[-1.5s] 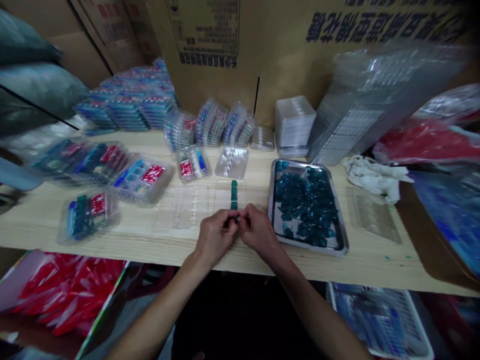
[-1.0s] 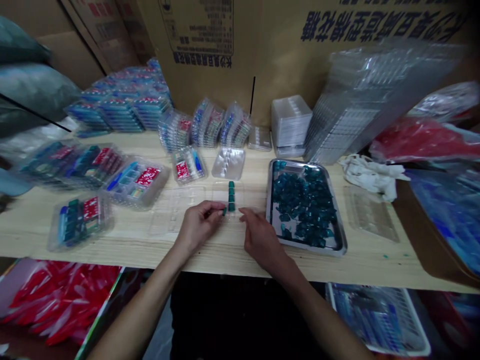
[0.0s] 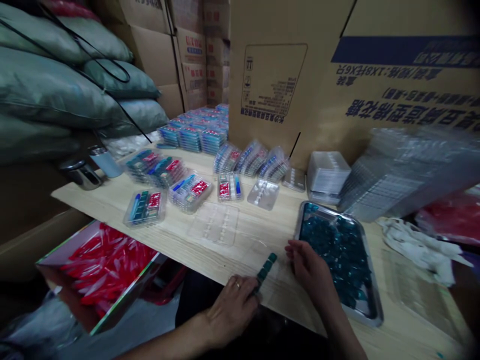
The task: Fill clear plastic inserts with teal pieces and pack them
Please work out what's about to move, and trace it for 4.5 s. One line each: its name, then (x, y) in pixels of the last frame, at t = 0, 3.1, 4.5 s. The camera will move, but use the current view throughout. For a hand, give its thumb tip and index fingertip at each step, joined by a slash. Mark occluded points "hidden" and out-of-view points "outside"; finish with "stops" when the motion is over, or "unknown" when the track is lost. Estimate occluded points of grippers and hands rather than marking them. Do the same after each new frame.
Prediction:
clear plastic insert with a row of teal pieces: (264, 272) (187, 183) hidden
blister tray with red and blue items: (229, 187) (176, 187) hidden
left hand: (260, 313)/(259, 302) (176, 187)/(162, 177) unknown
right hand: (293, 251)/(288, 244) (184, 192)/(192, 182) (301, 199)/(296, 195)

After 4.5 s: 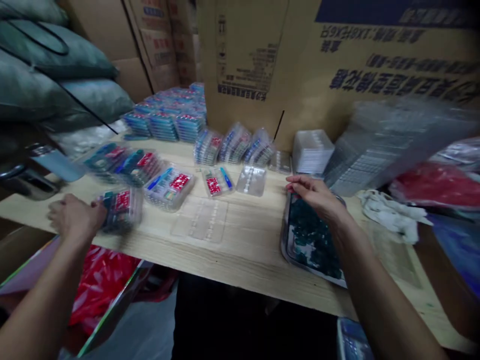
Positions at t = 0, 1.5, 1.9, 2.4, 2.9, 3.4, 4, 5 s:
clear plastic insert: (208, 220) (245, 205) (263, 224) (280, 221) (280, 221) (280, 221) (280, 221) (268, 223)
small teal piece: hidden hidden hidden hidden (311, 211) (277, 202) (270, 205) hidden
small teal piece: hidden hidden hidden hidden hidden (298, 223) (282, 221) (292, 217)
right hand: (287, 184)/(282, 180) (313, 223)/(311, 215) (315, 221)/(311, 216) (335, 222)/(326, 217) (309, 219)/(300, 212) (301, 227)/(291, 219) (283, 227)/(273, 209) (294, 221)/(286, 210)

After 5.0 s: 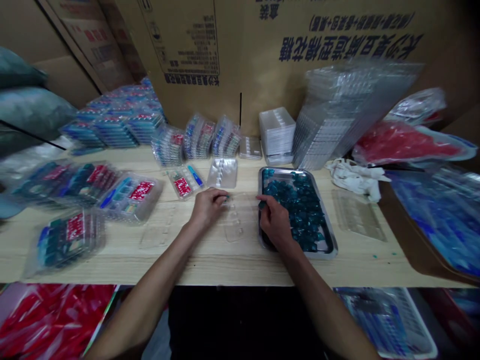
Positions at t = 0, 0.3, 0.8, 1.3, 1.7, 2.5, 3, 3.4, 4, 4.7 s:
small teal piece: (262, 205) (257, 206) (260, 205) (251, 206) (221, 201) (229, 202) (234, 204) stops
small teal piece: hidden hidden hidden hidden hidden hidden (269, 203) (257, 204) (245, 203) (232, 211)
left hand: (225, 199)/(228, 196) (231, 198)/(235, 196) (227, 202)/(232, 200) (249, 202)/(250, 199) (222, 201)/(222, 197) (235, 202)/(239, 201) (271, 200)/(268, 198) (256, 204)/(255, 199) (245, 204)/(242, 199) (230, 209)/(236, 211)
right hand: (266, 209)/(257, 199) (262, 212)/(251, 203) (263, 209)/(254, 200) (252, 209)/(247, 196) (267, 197)/(261, 180) (279, 191)/(277, 186) (274, 206)/(270, 201) (263, 211)/(259, 203) (252, 221)/(243, 205) (294, 216)/(292, 210)

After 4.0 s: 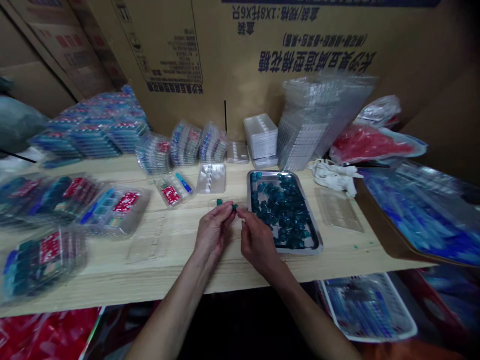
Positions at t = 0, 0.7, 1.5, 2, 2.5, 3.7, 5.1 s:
small teal piece: (235, 208) (223, 217) (229, 219) (225, 217) (220, 215) stops
small teal piece: hidden hidden hidden hidden (265, 206) (220, 215) (220, 224)
left hand: (235, 209)/(232, 204) (221, 215)/(227, 216) (227, 219)/(230, 219) (223, 220)/(231, 217) (263, 207)/(265, 203) (219, 213)/(219, 209) (265, 206)/(266, 200)
right hand: (243, 225)/(234, 210) (283, 217)/(280, 211) (246, 236)/(240, 232) (253, 229)/(245, 224) (275, 213)/(271, 206) (271, 218)/(266, 212) (272, 209)/(269, 201)

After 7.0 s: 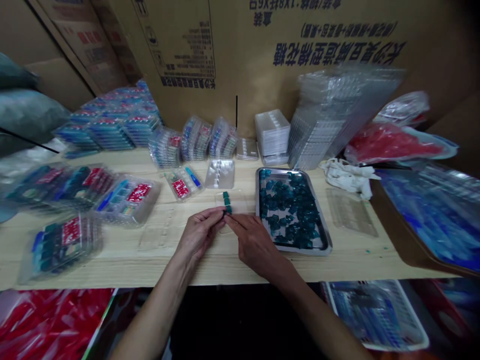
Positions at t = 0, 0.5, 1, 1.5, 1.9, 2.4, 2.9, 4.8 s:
clear plastic insert: (229, 209) (228, 210) (227, 210) (224, 212) (224, 213) (218, 228) (189, 257) (222, 207)
blister tray with red and blue items: (183, 183) (183, 183) (183, 183) (183, 183) (183, 183) (183, 183) (183, 183) (227, 206)
small teal piece: (226, 195) (226, 195) (226, 195) (226, 195) (226, 195) (201, 216) (112, 266) (215, 190)
small teal piece: (227, 202) (227, 202) (227, 202) (227, 202) (227, 202) (206, 223) (123, 270) (215, 198)
small teal piece: (229, 208) (229, 208) (229, 208) (229, 208) (229, 208) (211, 231) (140, 274) (216, 206)
small teal piece: (227, 217) (227, 217) (227, 217) (227, 217) (227, 217) (218, 238) (160, 276) (217, 214)
left hand: (225, 213)/(225, 208) (226, 222)/(228, 216) (227, 225)/(232, 224) (228, 231)/(234, 230) (219, 240)/(233, 229) (231, 264)/(232, 243) (186, 284)/(198, 270) (212, 211)/(216, 214)
right hand: (241, 234)/(222, 218) (241, 232)/(226, 224) (242, 246)/(234, 237) (244, 245)/(234, 238) (247, 245)/(235, 240) (249, 250)/(235, 241) (239, 242)/(217, 227) (237, 207)/(236, 208)

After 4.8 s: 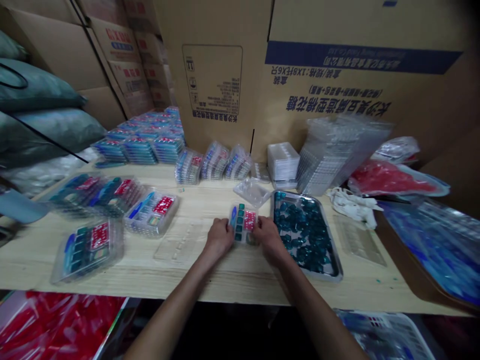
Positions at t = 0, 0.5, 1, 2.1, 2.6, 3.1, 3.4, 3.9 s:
clear plastic insert: (241, 223) (239, 222) (75, 249) (74, 236) stops
blister tray with red and blue items: (245, 223) (245, 220) (87, 245) (82, 235) stops
blister tray with red and blue items: hidden hidden (236, 235) (238, 224) (228, 206) (217, 201) (210, 197) (210, 197)
small stack of clear plastic inserts: (252, 192) (252, 192) (252, 192) (252, 192) (252, 192) (248, 189) (242, 194) (246, 216)
small teal piece: (241, 207) (236, 205) (57, 227) hidden hidden hidden hidden hidden
small teal piece: (241, 214) (237, 214) (62, 239) hidden hidden hidden hidden hidden
small teal piece: (240, 221) (238, 223) (66, 251) hidden hidden hidden hidden hidden
small teal piece: (239, 229) (239, 233) (68, 265) hidden hidden hidden hidden hidden
small teal piece: (239, 237) (242, 242) (77, 276) hidden hidden hidden hidden hidden
left hand: (230, 227)/(233, 229) (239, 225)/(231, 215) (67, 241)/(45, 240) (206, 244)/(208, 228) (222, 223)/(228, 221) unknown
right hand: (254, 225)/(252, 225) (257, 218)/(260, 212) (231, 228)/(231, 221) (250, 234)/(244, 224) (251, 210)/(247, 203) (247, 198)/(249, 187) (240, 205)/(245, 193) (260, 215)/(255, 202)

